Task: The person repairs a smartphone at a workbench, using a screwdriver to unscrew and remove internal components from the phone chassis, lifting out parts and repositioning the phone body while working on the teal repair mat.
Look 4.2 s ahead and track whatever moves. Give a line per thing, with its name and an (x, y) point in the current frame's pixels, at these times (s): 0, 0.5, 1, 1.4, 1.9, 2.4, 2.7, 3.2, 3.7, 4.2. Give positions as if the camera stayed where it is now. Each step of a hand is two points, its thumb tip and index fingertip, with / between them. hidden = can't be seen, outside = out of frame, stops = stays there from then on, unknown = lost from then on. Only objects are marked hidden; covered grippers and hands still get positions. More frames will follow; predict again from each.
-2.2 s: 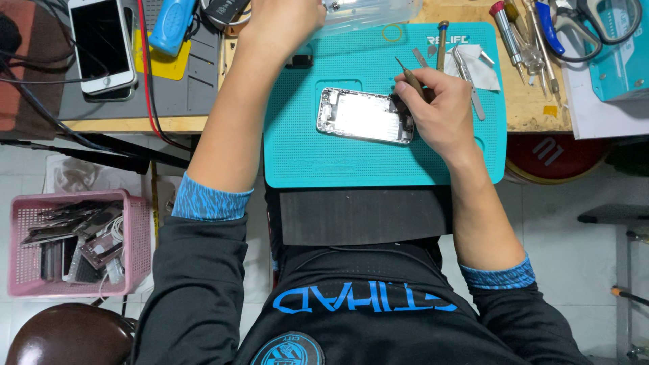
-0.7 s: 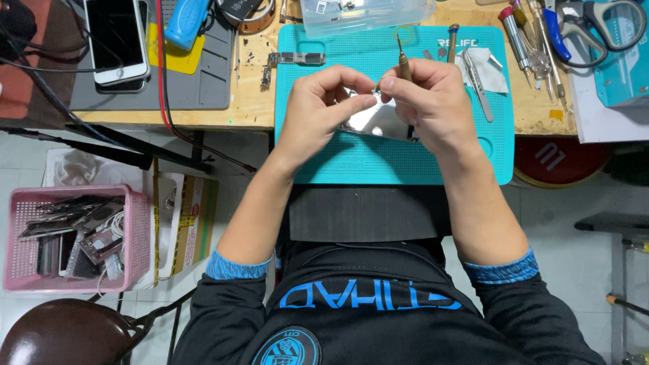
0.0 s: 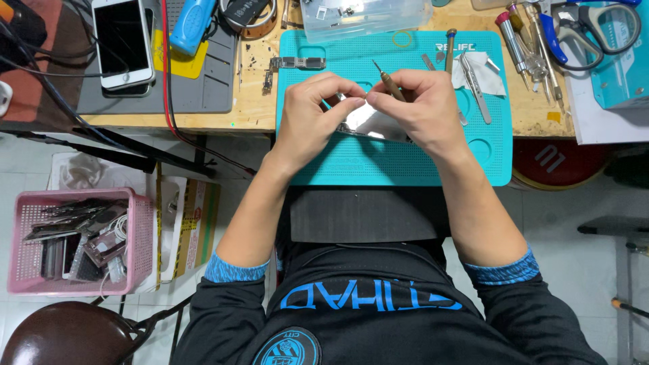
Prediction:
silver phone chassis: (375, 119) (373, 116) (376, 115) (388, 107) (393, 67) (392, 50) (391, 49) (390, 49) (389, 60) (381, 100)
brass precision screwdriver: (392, 86) (393, 88) (398, 85) (406, 79) (390, 88) (387, 86) (387, 86) (383, 86) (379, 93) (423, 59)
left hand: (360, 101)/(359, 95) (340, 106)/(330, 93) (337, 96)/(330, 94) (350, 100)/(357, 78) (360, 103)/(356, 65) (361, 103)/(354, 61) (360, 102)/(355, 60) (358, 101)/(354, 63) (354, 103)/(354, 72) (341, 96)/(357, 81)
right hand: (372, 97)/(374, 97) (375, 96)/(375, 99) (381, 92)/(381, 99) (387, 88)/(385, 92) (374, 95)/(373, 93) (368, 93)/(369, 100) (367, 95)/(369, 99) (364, 97)/(367, 102) (359, 106)/(364, 111) (412, 64)/(408, 62)

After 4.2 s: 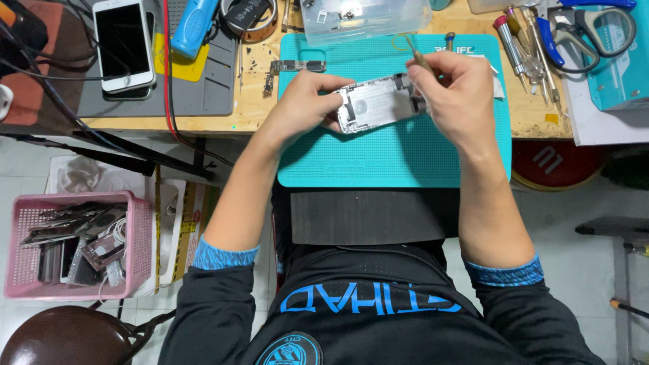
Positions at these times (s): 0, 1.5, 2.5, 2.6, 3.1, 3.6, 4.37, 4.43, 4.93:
silver phone chassis: (380, 103) (351, 109) stops
brass precision screwdriver: (422, 63) (358, 108) (356, 109) (357, 109) (356, 108) (356, 109) (361, 98) (364, 95) (391, 73)
left hand: (340, 100)/(357, 85) (314, 117)/(317, 108) (313, 117)/(317, 107) (313, 117)/(317, 107) (312, 117)/(317, 107) (313, 117)/(317, 106) (309, 113)/(314, 106) (308, 111)/(314, 104) (354, 79)/(354, 69)
right hand: (411, 68)/(406, 66) (351, 110)/(350, 103) (351, 111)/(349, 105) (351, 110)/(351, 105) (350, 110)/(349, 104) (351, 109)/(349, 103) (353, 99)/(354, 96) (355, 96)/(356, 92) (378, 75)/(382, 59)

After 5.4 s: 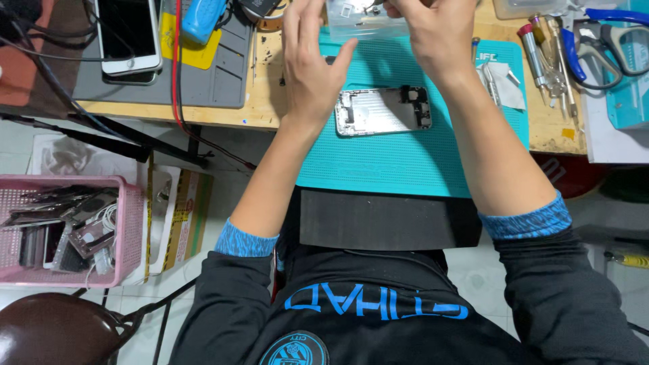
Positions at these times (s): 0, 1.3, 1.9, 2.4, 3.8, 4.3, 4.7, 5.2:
brass precision screwdriver: (391, 4) (445, 64) (447, 68) (447, 74) (448, 75) (454, 74) stops
left hand: (356, 41)/outside (389, 101)/(385, 95) (387, 103)/(383, 94) (381, 104)/(376, 97) (381, 102)/(378, 97) stops
right hand: outside (442, 57)/(438, 64) (440, 64)/(439, 66) (438, 72)/(436, 73) (434, 74)/(436, 74) (442, 72)/(443, 71) stops

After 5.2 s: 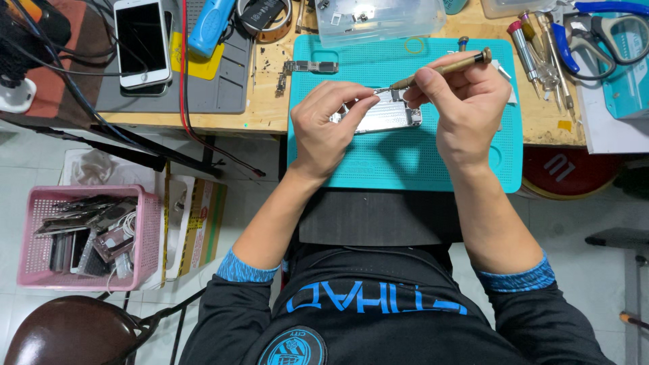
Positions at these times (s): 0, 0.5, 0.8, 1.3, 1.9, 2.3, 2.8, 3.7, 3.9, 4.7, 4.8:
silver phone chassis: (377, 109) (377, 109) (377, 109) (377, 109) (377, 109) (369, 110) (365, 110) stops
brass precision screwdriver: (437, 72) (437, 73) (438, 73) (433, 74) (419, 66) (384, 72) (365, 76) (344, 77) (339, 76) (330, 81) (333, 82)
left hand: (372, 98)/(368, 93) (372, 99)/(369, 93) (374, 100)/(371, 93) (373, 101)/(370, 95) (347, 137)/(325, 64) (345, 137)/(332, 76) (346, 135)/(334, 92) stops
right hand: (424, 72)/(426, 71) (424, 72)/(426, 72) (424, 73)/(426, 73) (421, 74)/(423, 73) (408, 68)/(416, 52) (375, 78)/(416, 23) (355, 87)/(371, 41) (336, 90)/(333, 43) (334, 87)/(327, 43) (332, 87)/(315, 52) (327, 84)/(316, 47)

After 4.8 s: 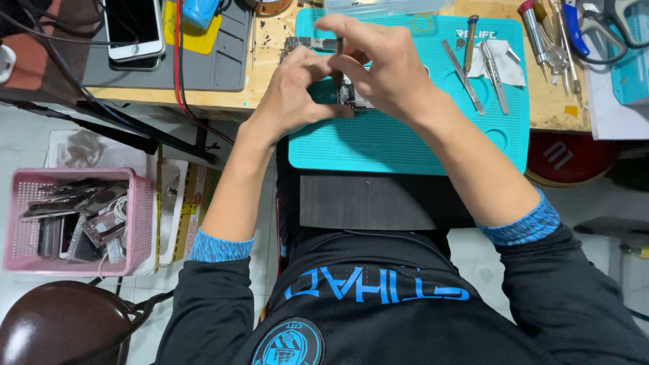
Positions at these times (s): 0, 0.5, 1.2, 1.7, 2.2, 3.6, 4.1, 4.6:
silver phone chassis: (366, 87) (371, 86) (373, 84) (388, 78) (386, 88) (396, 91) (392, 86) (392, 86)
brass precision screwdriver: (338, 57) (339, 58) (350, 52) (419, 30) (405, 59) (467, 48) (382, 65) (392, 62)
phone logic board: (312, 44) (312, 44) (312, 44) (312, 44) (312, 44) (312, 44) (319, 39) (353, 53)
left hand: (345, 117)/(338, 75) (345, 116)/(337, 76) (346, 115)/(337, 83) (352, 113)/(344, 59) (346, 92)/(346, 64) (347, 79)/(341, 69) (324, 45)/(320, 29) (343, 62)/(340, 48)
right hand: (332, 59)/(322, 17) (338, 62)/(324, 22) (349, 63)/(344, 17) (403, 41)/(413, 25) (387, 68)/(397, 57) (451, 50)/(453, 54) (370, 71)/(373, 63) (369, 78)/(375, 46)

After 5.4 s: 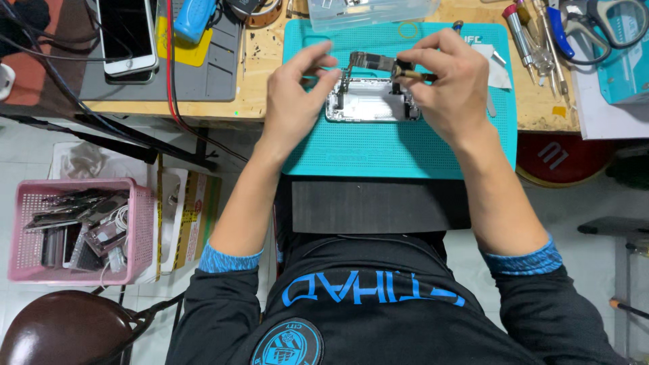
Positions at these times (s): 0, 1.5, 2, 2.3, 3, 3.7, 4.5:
brass precision screwdriver: (417, 75) (396, 78) (391, 82) (393, 83) (414, 67) (414, 62) (423, 50)
phone logic board: (373, 63) (358, 83) (358, 84) (364, 82) (381, 79) stops
left hand: (337, 75)/(330, 47) (333, 115)/(335, 86) (333, 108)/(335, 85) (349, 96)/(349, 75) (370, 88)/(366, 76) (368, 89)/(364, 79) (369, 85)/(362, 85)
right hand: (403, 78)/(403, 54) (384, 91)/(383, 76) (382, 89)/(385, 77) (382, 89)/(387, 79) (398, 68)/(404, 57) (401, 72)/(404, 60) (411, 51)/(409, 52)

